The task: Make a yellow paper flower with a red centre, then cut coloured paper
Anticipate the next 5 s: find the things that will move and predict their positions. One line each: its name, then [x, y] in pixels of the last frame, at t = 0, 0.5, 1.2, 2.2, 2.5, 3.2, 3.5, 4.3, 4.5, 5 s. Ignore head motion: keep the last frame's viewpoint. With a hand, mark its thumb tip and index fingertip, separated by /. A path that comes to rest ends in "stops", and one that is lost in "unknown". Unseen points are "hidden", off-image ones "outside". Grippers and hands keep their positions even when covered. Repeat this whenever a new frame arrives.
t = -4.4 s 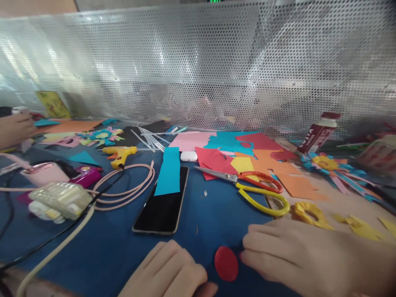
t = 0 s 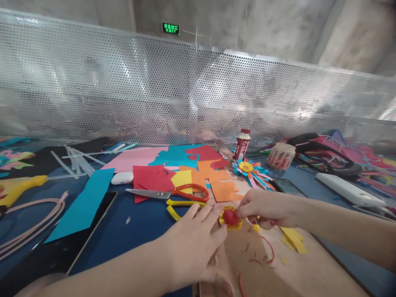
red paper circle: [230, 216] [231, 217] [230, 217] [224, 201] [217, 191] [212, 194] [211, 196] [208, 187] [208, 186] [210, 191]
yellow paper flower: [230, 219] [230, 219] [230, 219] [224, 200] [217, 191] [212, 194] [211, 194] [206, 183] [208, 186] [211, 191]
left hand: [239, 288]/[228, 228] [239, 286]/[230, 231] [238, 285]/[231, 231] [211, 178]/[215, 187] [207, 179]/[213, 187] [208, 193]/[211, 193] [208, 192]/[210, 192] [194, 170]/[196, 174] [202, 182]/[198, 173] [205, 190]/[198, 175]
right hand: [238, 220]/[246, 220] [240, 218]/[243, 220] [245, 207]/[241, 201] [234, 191]/[233, 195] [227, 183]/[227, 184] [218, 188]/[221, 194] [214, 196]/[222, 201] [223, 188]/[212, 184] [231, 193]/[213, 189] [212, 196]/[209, 195]

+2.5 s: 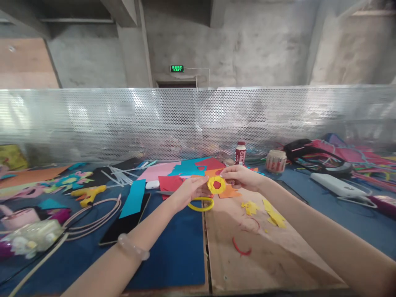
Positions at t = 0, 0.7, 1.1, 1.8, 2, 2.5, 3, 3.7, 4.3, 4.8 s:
yellow paper flower: [217, 185] [214, 188] [213, 188] [209, 180] [211, 182] [213, 186] [215, 188] [216, 188] [211, 185] [215, 185]
left hand: [208, 176]/[214, 183] [210, 185]/[213, 187] [210, 185]/[213, 186] [200, 172]/[203, 175] [205, 178]/[204, 174] [208, 184]/[204, 176] [210, 186]/[206, 177] [211, 187]/[207, 178] [208, 185]/[205, 180] [208, 178]/[211, 182]
right hand: [221, 177]/[222, 180] [216, 182]/[220, 188] [214, 187]/[221, 192] [219, 181]/[213, 180] [225, 185]/[214, 184] [213, 187]/[212, 189] [214, 191]/[217, 199] [214, 190]/[221, 200] [216, 193]/[216, 175] [219, 184]/[217, 188]

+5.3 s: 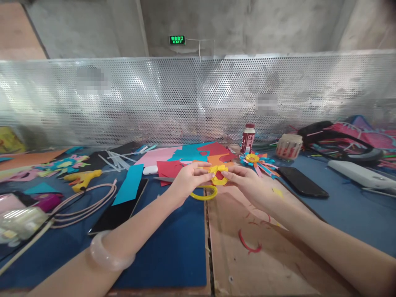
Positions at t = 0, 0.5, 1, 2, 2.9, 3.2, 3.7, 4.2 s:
red paper circle: [219, 175] [222, 181] [221, 183] [218, 180] [219, 177] stops
yellow paper flower: [218, 174] [221, 181] [221, 183] [218, 180] [219, 176] stops
left hand: [216, 175]/[212, 165] [218, 181]/[214, 168] [218, 182]/[214, 168] [216, 178]/[210, 164] [217, 183]/[211, 165] [216, 183]/[211, 165] [216, 180]/[210, 164] [215, 179]/[210, 163]
right hand: [224, 174]/[219, 175] [223, 175]/[221, 182] [222, 177]/[219, 183] [222, 176]/[220, 182] [228, 166]/[222, 173] [230, 174]/[224, 176] [230, 175]/[222, 173] [229, 175]/[220, 173]

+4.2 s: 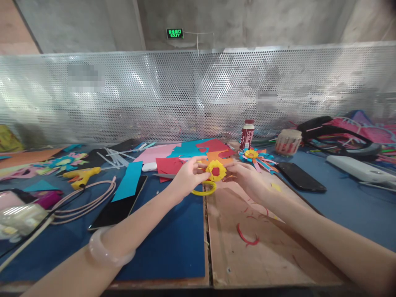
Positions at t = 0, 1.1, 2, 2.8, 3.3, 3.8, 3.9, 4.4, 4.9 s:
left hand: [213, 174]/[209, 159] [212, 171]/[211, 159] [209, 169]/[209, 158] [210, 167]/[209, 158] [211, 164]/[210, 160] [211, 166]/[208, 160] [212, 166]/[208, 160] [214, 168]/[211, 163] [216, 172]/[213, 166]
right hand: [227, 170]/[218, 169] [224, 168]/[223, 169] [223, 169]/[224, 171] [224, 169]/[224, 168] [230, 172]/[224, 176] [231, 172]/[223, 170] stops

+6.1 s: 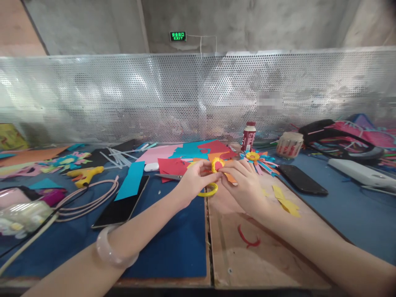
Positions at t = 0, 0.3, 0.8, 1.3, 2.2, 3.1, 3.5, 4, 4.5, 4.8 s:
left hand: [223, 174]/[218, 166] [220, 174]/[217, 166] [220, 176]/[218, 168] [215, 171]/[214, 165] [216, 173]/[218, 168] stops
right hand: [223, 172]/[220, 173] [223, 172]/[222, 172] [224, 172]/[221, 176] [222, 174]/[220, 174] [218, 173]/[219, 179] [218, 175]/[215, 178] [218, 175]/[215, 180] [219, 174]/[217, 181] [224, 171]/[225, 164] [219, 177]/[218, 173]

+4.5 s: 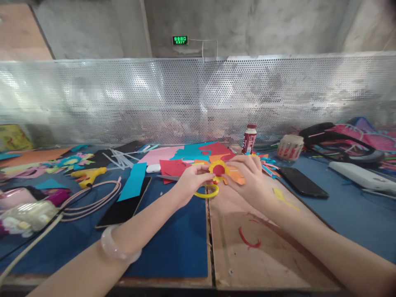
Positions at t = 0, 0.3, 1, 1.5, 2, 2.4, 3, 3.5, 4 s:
right hand: [226, 173]/[226, 166] [220, 179]/[219, 175] [226, 175]/[223, 181] stops

